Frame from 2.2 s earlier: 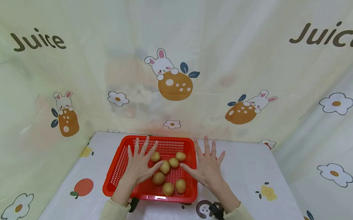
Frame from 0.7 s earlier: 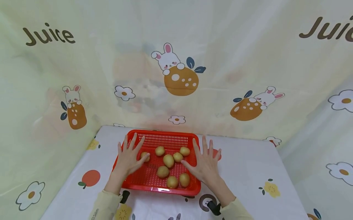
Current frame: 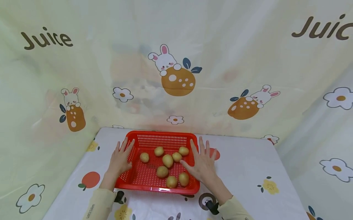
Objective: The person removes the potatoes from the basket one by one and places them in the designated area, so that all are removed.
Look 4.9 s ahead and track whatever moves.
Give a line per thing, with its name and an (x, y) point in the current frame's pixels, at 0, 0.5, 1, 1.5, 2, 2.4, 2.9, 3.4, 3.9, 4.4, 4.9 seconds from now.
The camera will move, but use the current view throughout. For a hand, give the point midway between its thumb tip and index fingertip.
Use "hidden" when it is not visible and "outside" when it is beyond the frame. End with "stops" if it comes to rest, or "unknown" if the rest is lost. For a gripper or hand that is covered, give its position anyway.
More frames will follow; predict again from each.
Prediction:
small oval yellow potato: (184, 151) (184, 151) (184, 151) (184, 151) (184, 151) (182, 151) (181, 151) (179, 151) (176, 150) (175, 147) (178, 140)

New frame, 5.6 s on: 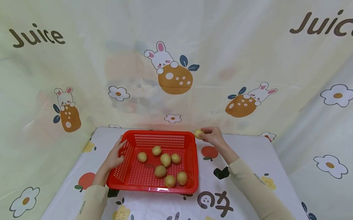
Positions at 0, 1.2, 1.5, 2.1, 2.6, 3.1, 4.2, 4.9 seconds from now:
small oval yellow potato: (199, 134) (210, 150) stops
small yellow potato: (176, 158) (176, 158) (176, 158) (176, 158) (176, 158) (176, 158) (175, 154) (183, 144)
right hand: (205, 131) (216, 144) (215, 138) (195, 132) (178, 139) (175, 150) (177, 148) (186, 138)

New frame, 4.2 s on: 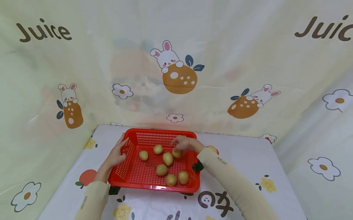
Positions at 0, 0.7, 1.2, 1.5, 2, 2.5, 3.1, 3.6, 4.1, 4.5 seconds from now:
small yellow potato: (177, 153) (185, 143) (195, 137) (203, 136) (216, 141) (224, 147) (224, 151) (221, 149) stops
right hand: (179, 147) (188, 138) (198, 131) (206, 131) (219, 135) (227, 140) (228, 144) unknown

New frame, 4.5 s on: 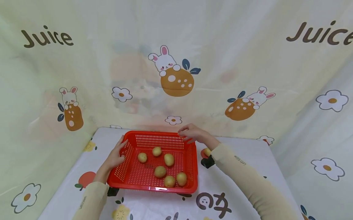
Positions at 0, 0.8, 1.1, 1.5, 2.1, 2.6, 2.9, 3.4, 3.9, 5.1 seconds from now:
large oval yellow potato: (169, 159) (169, 159) (169, 159) (168, 161) (168, 159) (170, 154) (173, 151) (177, 150) (187, 148) (229, 153)
right hand: (184, 133) (173, 148) (171, 152) (171, 154) (172, 151) (174, 147) (177, 144) (181, 144) (192, 141) (234, 146)

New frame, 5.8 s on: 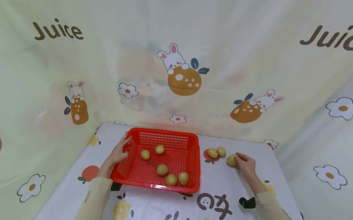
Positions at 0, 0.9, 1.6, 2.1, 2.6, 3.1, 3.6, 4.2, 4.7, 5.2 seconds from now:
right hand: (239, 154) (238, 154) (232, 146) (211, 141) (186, 138) (177, 140) (168, 144) (167, 145) (168, 143) (175, 139)

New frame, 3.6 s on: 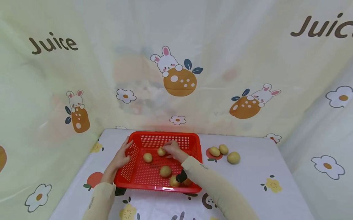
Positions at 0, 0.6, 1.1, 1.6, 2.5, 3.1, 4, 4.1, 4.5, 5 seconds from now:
small round yellow potato: (162, 152) (161, 152) (161, 150) (166, 146) (188, 136) (206, 143) (212, 164) stops
right hand: (169, 145) (168, 147) (169, 145) (175, 140) (196, 132) (214, 140) (219, 158) (218, 159) (220, 157) (213, 140)

